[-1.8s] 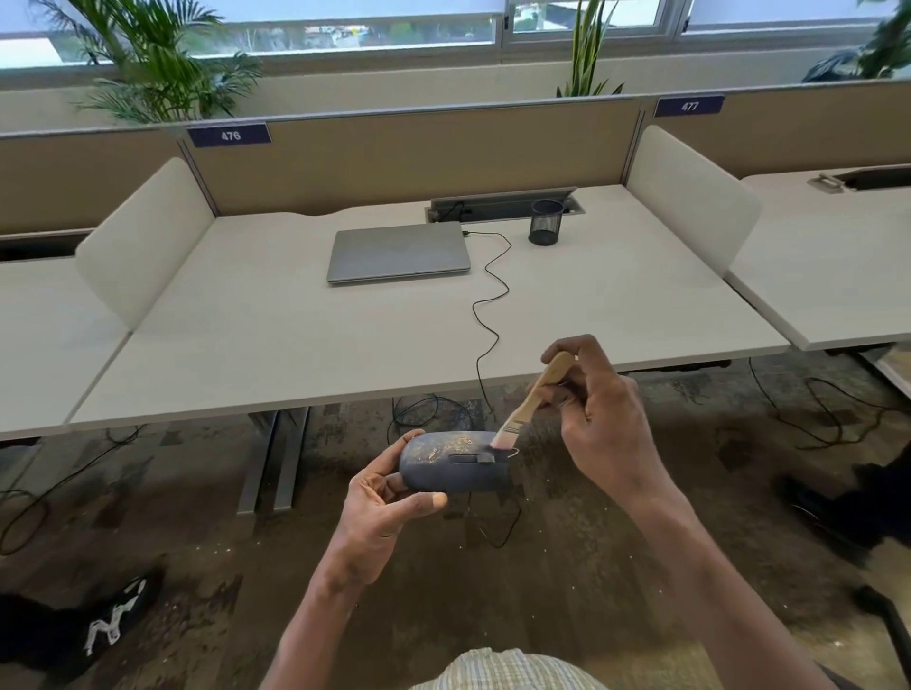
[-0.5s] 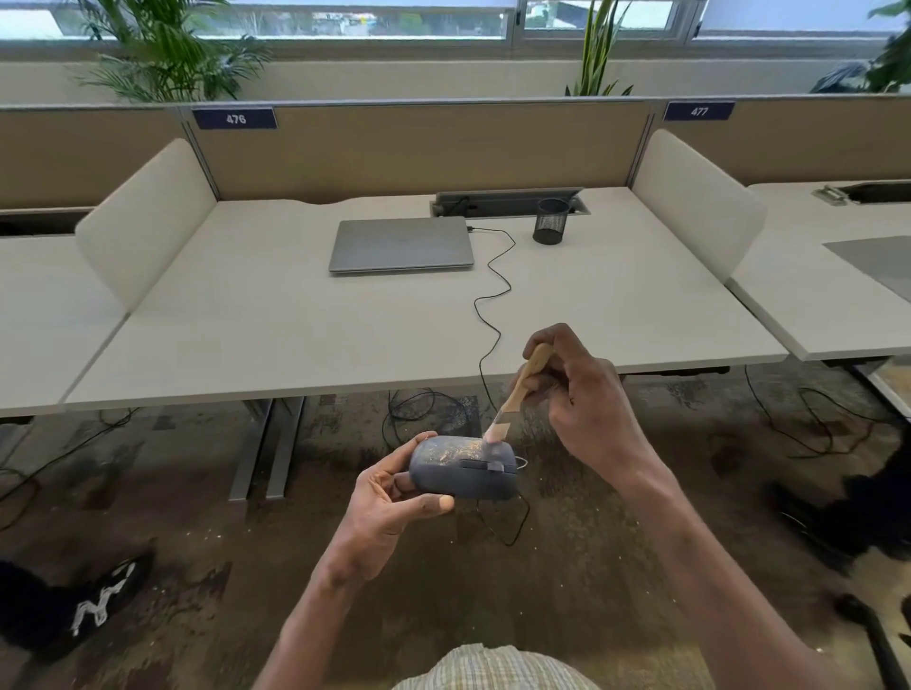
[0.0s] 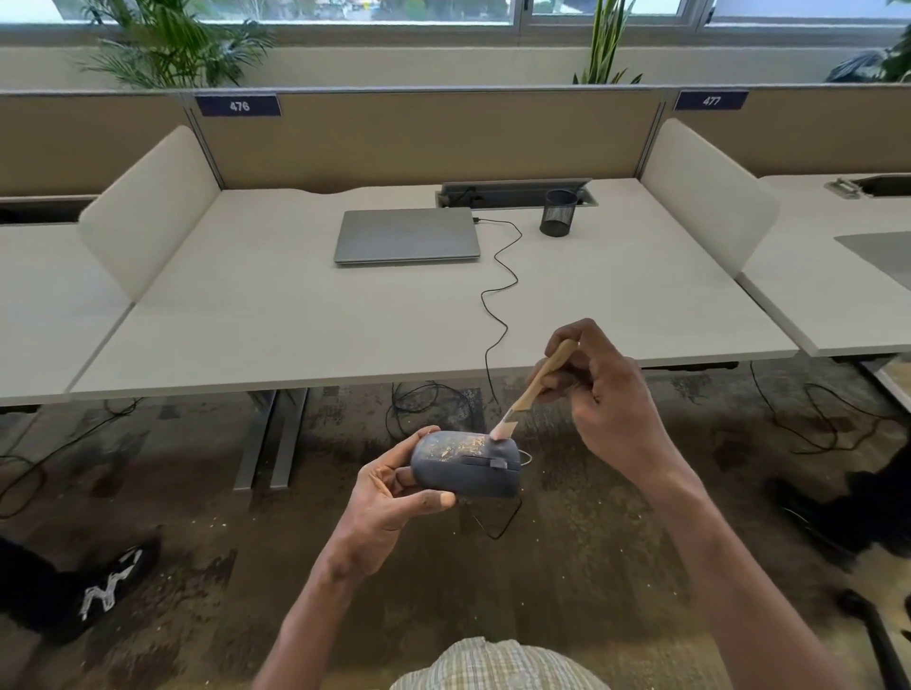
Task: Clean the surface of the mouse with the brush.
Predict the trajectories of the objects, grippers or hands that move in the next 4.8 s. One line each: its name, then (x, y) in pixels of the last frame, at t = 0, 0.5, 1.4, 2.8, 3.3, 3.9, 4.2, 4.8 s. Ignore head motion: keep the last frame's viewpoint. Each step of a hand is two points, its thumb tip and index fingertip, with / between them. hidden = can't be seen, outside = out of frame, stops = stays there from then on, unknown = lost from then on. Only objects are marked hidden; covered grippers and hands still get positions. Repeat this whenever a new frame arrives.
dark gray wired mouse: (467, 465) (463, 467) (475, 457) (466, 454) (459, 456) (451, 451) (447, 449) (443, 455)
small wooden-handled brush: (532, 390) (547, 399) (549, 384) (431, 384) (431, 390) (423, 383) (420, 384) (417, 401)
left hand: (456, 498)/(438, 431) (446, 505)/(435, 437) (467, 486)/(443, 426) (467, 481)/(443, 427) (460, 487)/(431, 430) (449, 485)/(421, 429) (444, 481)/(416, 431) (440, 485)/(415, 431)
right hand: (576, 385)/(549, 357) (585, 390)/(565, 365) (566, 376)/(572, 339) (434, 372)/(430, 332) (435, 378)/(430, 340) (426, 371)/(423, 334) (423, 374)/(422, 335) (417, 390)/(413, 355)

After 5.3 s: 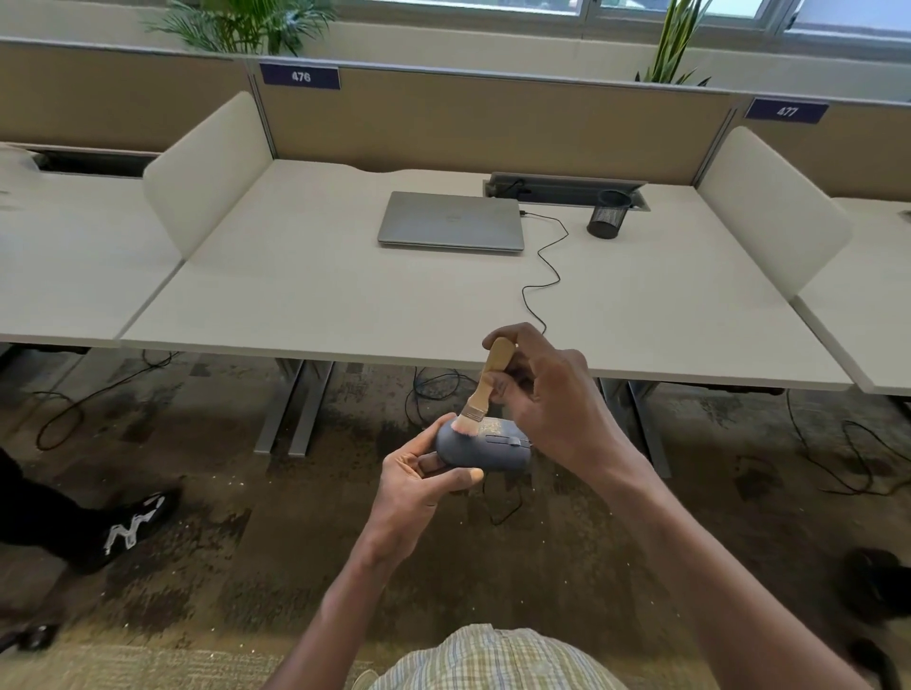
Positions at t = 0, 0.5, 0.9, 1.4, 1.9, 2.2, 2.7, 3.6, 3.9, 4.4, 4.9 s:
small wooden-handled brush: (484, 387) (466, 390) (462, 372) (467, 362) (477, 372) (483, 371) (473, 367) (441, 389) (456, 383) (467, 385) (489, 390)
right hand: (489, 375)/(490, 342) (472, 375)/(468, 341) (468, 353)/(469, 316) (475, 345)/(473, 309) (483, 357)/(481, 325) (489, 355)/(486, 327) (483, 356)/(482, 323) (441, 369)/(437, 320) (458, 367)/(456, 317) (473, 370)/(466, 329) (493, 375)/(487, 336)

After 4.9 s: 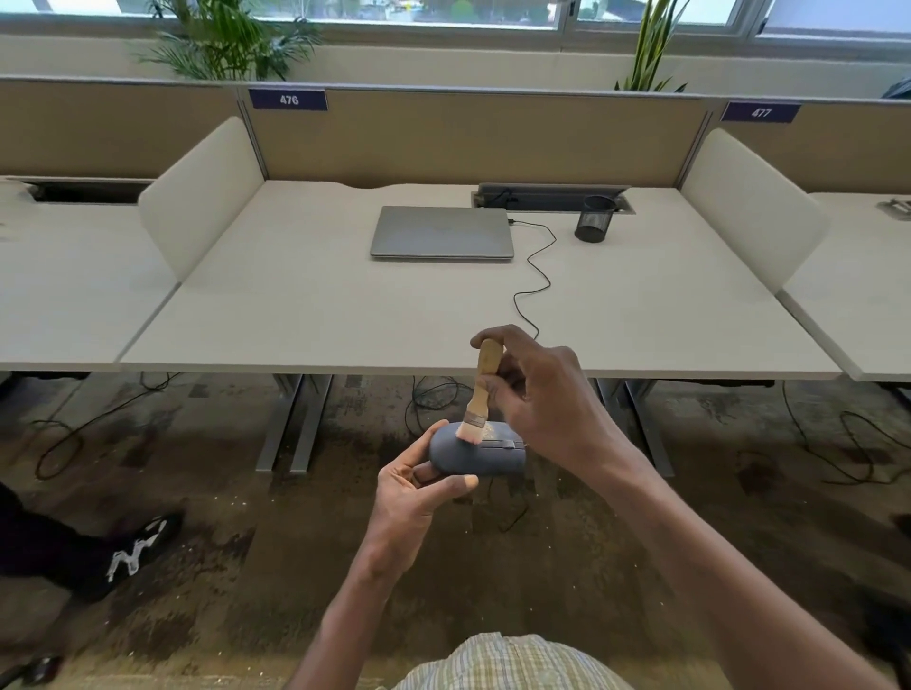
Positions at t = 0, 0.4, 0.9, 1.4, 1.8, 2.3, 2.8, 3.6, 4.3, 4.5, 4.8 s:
small wooden-handled brush: (481, 391) (475, 389) (475, 380) (466, 369) (469, 373) (484, 380) (484, 374) (469, 370) (466, 403) (474, 383) (468, 380)
right hand: (484, 377)/(476, 339) (478, 376)/(471, 335) (477, 363)/(471, 324) (471, 356)/(467, 317) (475, 358)/(471, 318) (491, 365)/(486, 327) (489, 358)/(485, 321) (480, 346)/(479, 311) (470, 385)/(458, 344) (478, 371)/(470, 333) (472, 365)/(464, 329)

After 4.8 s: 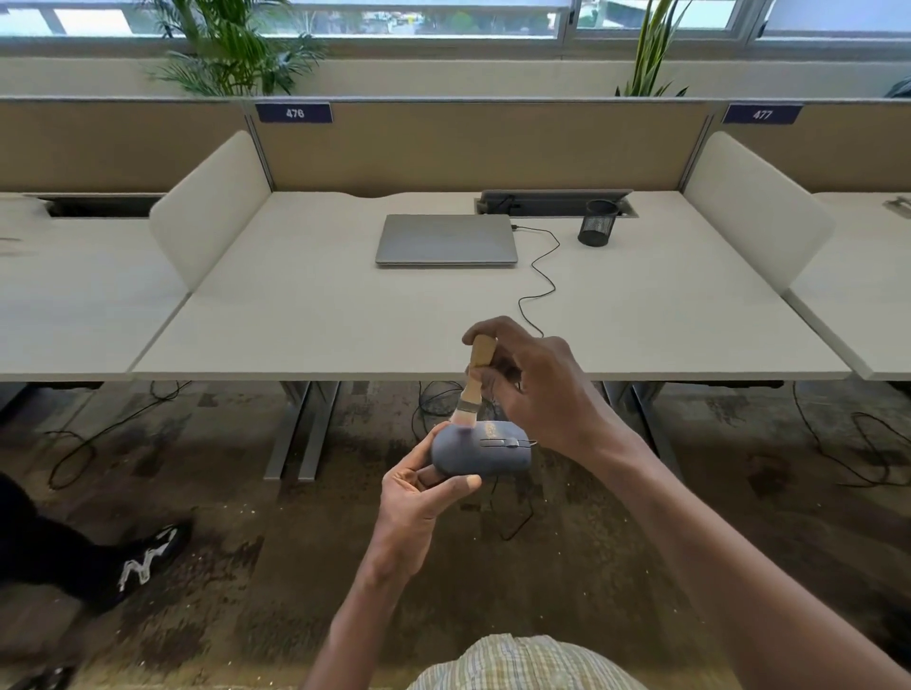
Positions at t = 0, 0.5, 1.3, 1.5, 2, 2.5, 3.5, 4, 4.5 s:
small wooden-handled brush: (474, 383) (440, 404) (461, 375) (476, 362) (470, 366) (506, 375) (490, 374) (497, 358) (493, 361)
right hand: (478, 368)/(470, 333) (438, 386)/(425, 341) (463, 349)/(459, 297) (490, 337)/(481, 308) (478, 342)/(472, 298) (516, 358)/(509, 323) (507, 354)/(487, 319) (508, 342)/(500, 304) (508, 336)/(513, 296)

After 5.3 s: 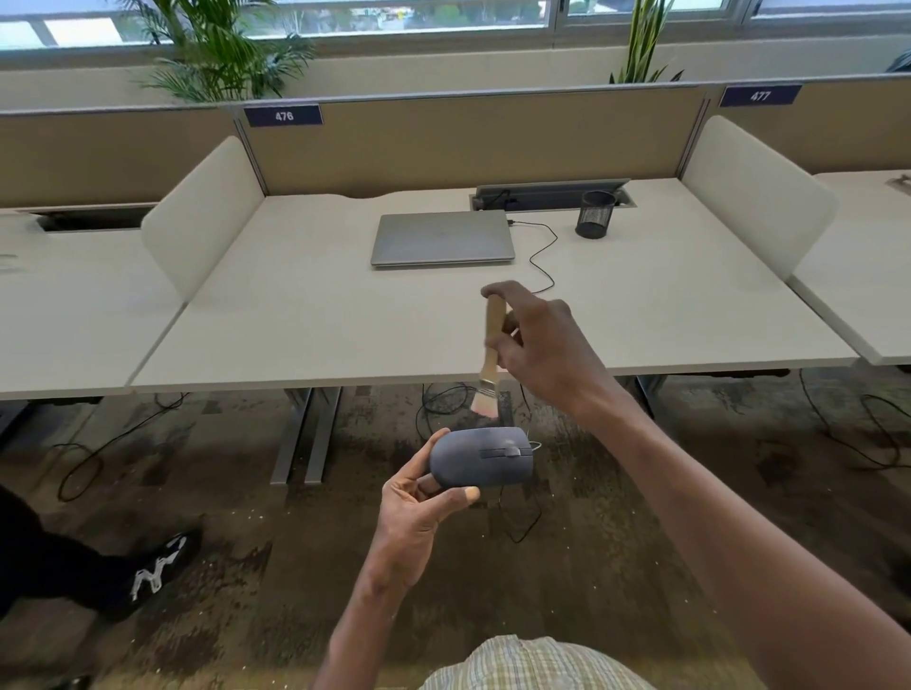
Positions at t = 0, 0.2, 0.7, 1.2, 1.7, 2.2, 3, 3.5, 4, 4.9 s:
dark gray wired mouse: (481, 457) (481, 456) (483, 456) (488, 460) (491, 471) (488, 470) (473, 445) (478, 448) (476, 448) (466, 437)
small wooden-handled brush: (491, 356) (451, 371) (479, 374) (517, 381) (521, 382) (546, 387) (524, 355) (468, 365) (478, 364) (474, 392)
left hand: (477, 499)/(457, 435) (476, 495)/(456, 433) (479, 493)/(461, 431) (480, 499)/(462, 431) (482, 513)/(466, 443) (479, 512)/(461, 442) (467, 489)/(447, 428) (477, 484)/(448, 422) (474, 488)/(448, 426) (471, 472)/(435, 420)
right hand: (500, 336)/(485, 291) (474, 345)/(447, 319) (502, 356)/(494, 342) (519, 370)/(514, 361) (524, 356)/(525, 347) (547, 361)/(548, 349) (535, 331)/(533, 307) (478, 339)/(476, 316) (486, 340)/(489, 319) (485, 367)/(495, 338)

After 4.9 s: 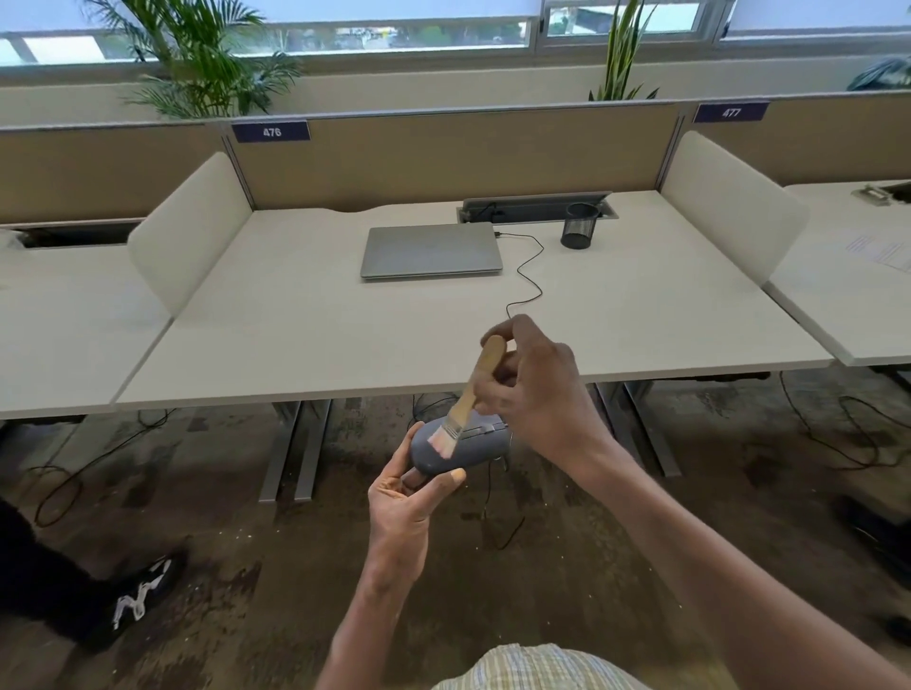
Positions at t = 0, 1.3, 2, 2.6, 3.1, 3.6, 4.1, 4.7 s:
dark gray wired mouse: (461, 442) (456, 430) (457, 426) (453, 430) (453, 413) (453, 412) (453, 418) (453, 424)
small wooden-handled brush: (468, 397) (500, 390) (488, 381) (466, 402) (425, 442) (426, 431) (410, 404) (504, 350)
left hand: (467, 477)/(429, 427) (453, 472)/(428, 422) (453, 466)/(425, 417) (453, 468)/(423, 419) (465, 458)/(431, 420) (457, 454)/(434, 425) (472, 466)/(450, 445) (459, 459)/(421, 411)
right hand: (479, 372)/(489, 344) (536, 383)/(505, 379) (516, 371)/(496, 369) (483, 383)/(471, 380) (433, 432)/(434, 443) (424, 431)/(427, 447) (414, 393)/(422, 412) (517, 328)/(515, 335)

